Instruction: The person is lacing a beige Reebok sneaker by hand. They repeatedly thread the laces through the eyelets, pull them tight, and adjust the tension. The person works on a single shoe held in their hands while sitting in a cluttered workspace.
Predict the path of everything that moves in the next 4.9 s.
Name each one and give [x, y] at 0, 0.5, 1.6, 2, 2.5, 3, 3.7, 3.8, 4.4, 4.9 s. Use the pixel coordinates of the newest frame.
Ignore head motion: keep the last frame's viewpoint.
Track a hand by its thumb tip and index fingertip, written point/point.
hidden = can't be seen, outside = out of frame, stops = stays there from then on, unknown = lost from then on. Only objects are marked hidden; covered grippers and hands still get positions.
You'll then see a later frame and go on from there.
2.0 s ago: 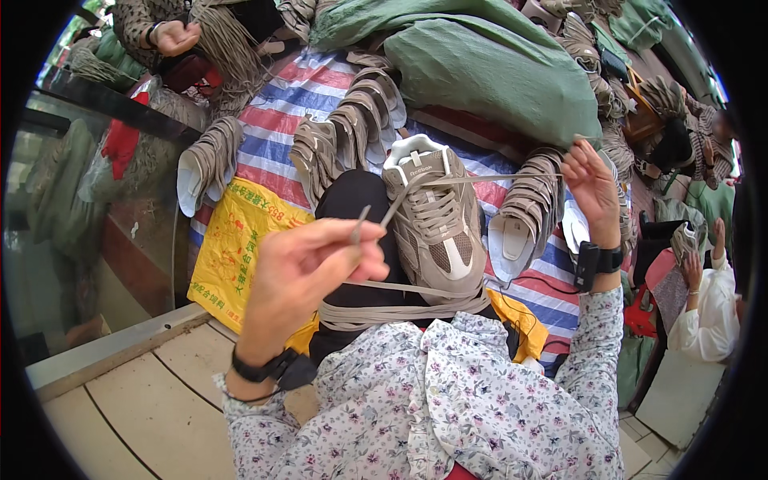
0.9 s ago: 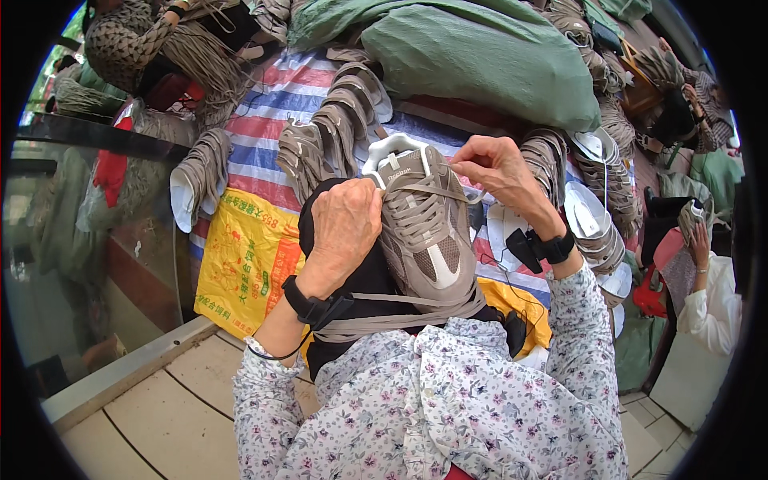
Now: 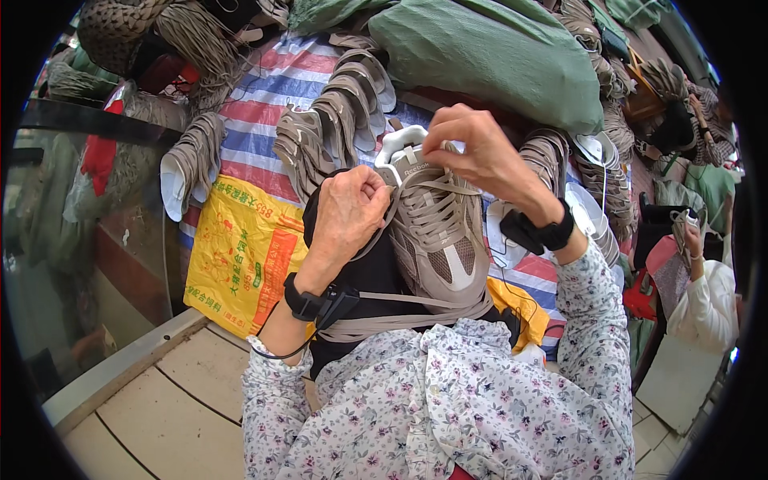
flat beige shoelace: [430, 192] [428, 192] [424, 183] [432, 199] [418, 215] [418, 200] [418, 186] [420, 189] [424, 192] [416, 192]
left hand: [387, 188]/[379, 195] [393, 183]/[386, 175] [391, 172]/[394, 173] [430, 170]/[433, 160] [431, 165]/[420, 162] [341, 130]/[337, 130] [255, 194]/[254, 195] [270, 190]/[271, 188] [398, 185]/[392, 183] [365, 152]/[369, 142]
right hand: [432, 160]/[428, 154] [434, 151]/[435, 148] [505, 84]/[495, 77] [456, 165]/[453, 164] [442, 198]/[444, 186] [440, 180]/[445, 176] [453, 155]/[444, 151] [463, 147]/[451, 139] [461, 170]/[445, 157] [473, 181]/[464, 170]

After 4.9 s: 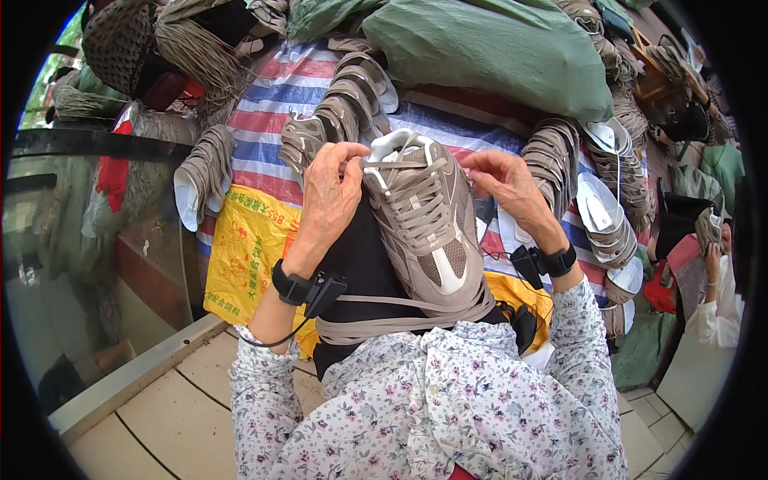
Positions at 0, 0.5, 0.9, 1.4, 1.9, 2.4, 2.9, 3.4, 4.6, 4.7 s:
beige Reebok sneaker upper: [425, 220] [414, 207] [357, 193] [391, 207] [377, 346] [365, 338] [404, 201] [437, 216] [427, 284] [429, 285]
beige Reebok sneaker upper: hidden [463, 258] [437, 242] [446, 252] [433, 228] [453, 133] [570, 131] [576, 166] [449, 179] [444, 176]
flat beige shoelace: [414, 192] [407, 194] [350, 178] [377, 210] [387, 423] [391, 423] [404, 239] [450, 269] hidden hidden
left hand: [358, 158]/[363, 147] [379, 146]/[384, 145] [333, 137]/[339, 128] [348, 131]/[354, 121] [329, 352]/[315, 314] [316, 360]/[303, 305] [329, 160]/[333, 132] [350, 148]/[363, 112] [380, 147]/[397, 137] [378, 143]/[397, 136]
right hand: [471, 178]/[462, 167] [481, 216]/[477, 187] [473, 215]/[468, 186] [475, 209]/[469, 187] [423, 151]/[419, 141] [506, 74]/[499, 72] [628, 136]/[629, 132] [602, 163]/[611, 144] [487, 97]/[473, 88] [476, 97]/[463, 91]

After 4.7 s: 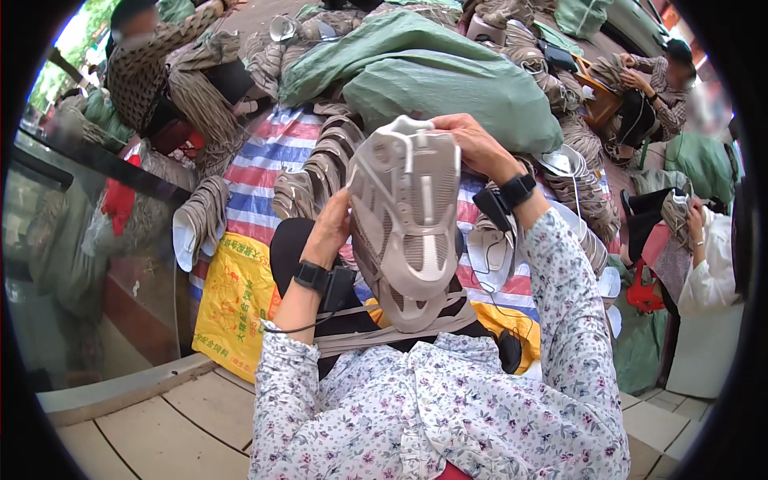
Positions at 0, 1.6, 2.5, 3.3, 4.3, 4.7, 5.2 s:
beige Reebok sneaker upper: [408, 206] [415, 248] [413, 266] [396, 243] stops
flat beige shoelace: hidden hidden hidden hidden [426, 306] [431, 305] [447, 298]
left hand: [353, 184]/[369, 180] [415, 206]/[399, 189] [406, 222]/[388, 182] [301, 251]/[305, 243] [290, 245]/[295, 242] [298, 248]/[302, 245] [420, 278]/[432, 266]
right hand: [427, 138]/[418, 136] [416, 182]/[402, 182] [399, 195]/[393, 183] [518, 232]/[509, 229] [447, 295]/[438, 291] [443, 302]/[446, 295] [462, 296]/[462, 292]

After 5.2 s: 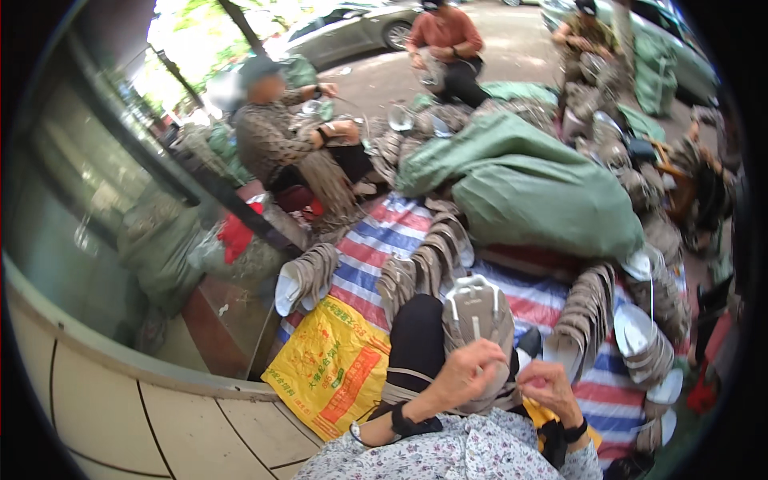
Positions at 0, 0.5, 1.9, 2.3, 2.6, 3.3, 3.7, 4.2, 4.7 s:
flat beige shoelace: [509, 386] [516, 372] [524, 405] [517, 395] [506, 397] [477, 368] [469, 342] [507, 331] [592, 339]
left hand: [490, 365]/[503, 357] [505, 371]/[518, 356] [513, 413]/[502, 414] [505, 393]/[485, 406] [487, 388]/[471, 403] [436, 343]/[420, 364] [387, 303]/[376, 313] [287, 263]/[291, 274] [373, 302]/[368, 310]
right hand: [523, 388]/[524, 384] [518, 381]/[521, 377] [531, 397]/[532, 397] [536, 399]/[532, 398] [528, 404]/[527, 404] [529, 382]/[526, 388] [542, 371]/[537, 375] [623, 351]/[617, 347] [664, 362]/[672, 346]

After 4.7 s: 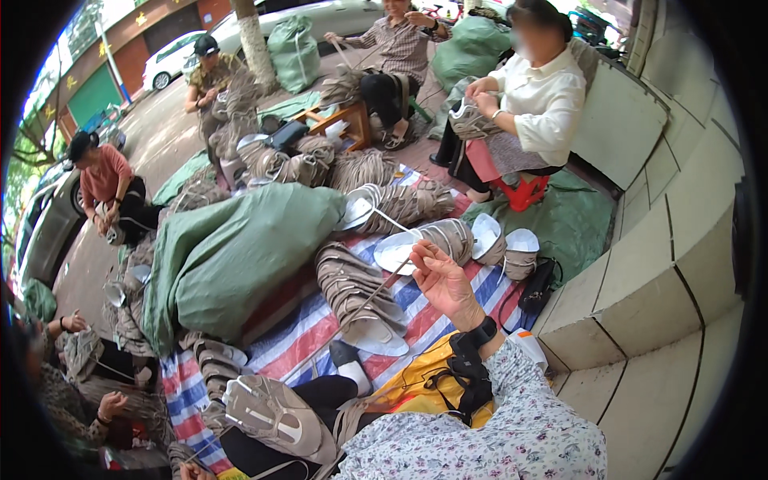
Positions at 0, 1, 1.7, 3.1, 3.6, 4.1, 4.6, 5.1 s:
flat beige shoelace: [330, 340] [286, 423] [280, 447] [275, 420] [271, 431] [268, 436] [272, 434] [282, 433]
left hand: [202, 471]/[205, 479] [247, 456]/[264, 471] outside [238, 435]/[234, 419] outside outside outside [274, 461]/[275, 450]
right hand: [428, 261]/[420, 244] [312, 368]/[316, 368] [417, 289]/[423, 287] [300, 404]/[305, 406] [311, 379]/[306, 378] [288, 402]/[288, 402] [288, 407]/[288, 406] [283, 408]/[275, 408]

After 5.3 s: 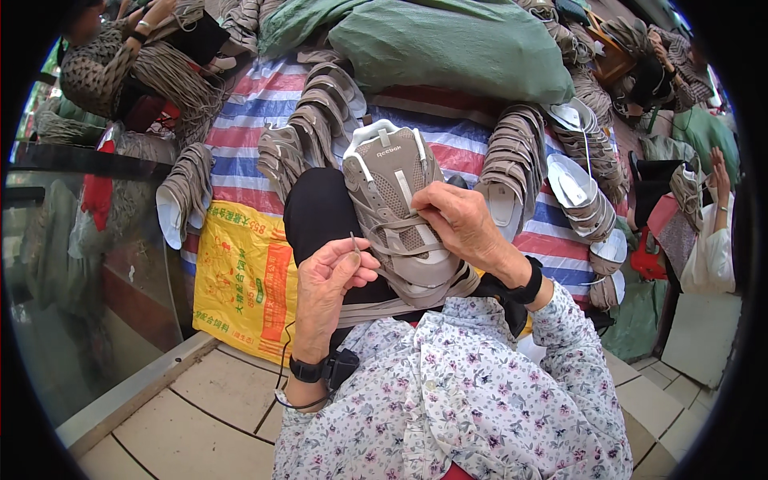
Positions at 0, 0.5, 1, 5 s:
beige Reebok sneaker upper: [400, 206] [397, 205] [393, 199] [406, 231]
flat beige shoelace: [398, 234] [382, 238] [406, 215] [427, 250]
left hand: [356, 252]/[365, 240] [353, 246]/[363, 236] [400, 218]/[412, 201] unknown
right hand: [424, 215]/[421, 207] [417, 234]/[411, 224] [411, 204]/[410, 195] [575, 118]/[558, 92]

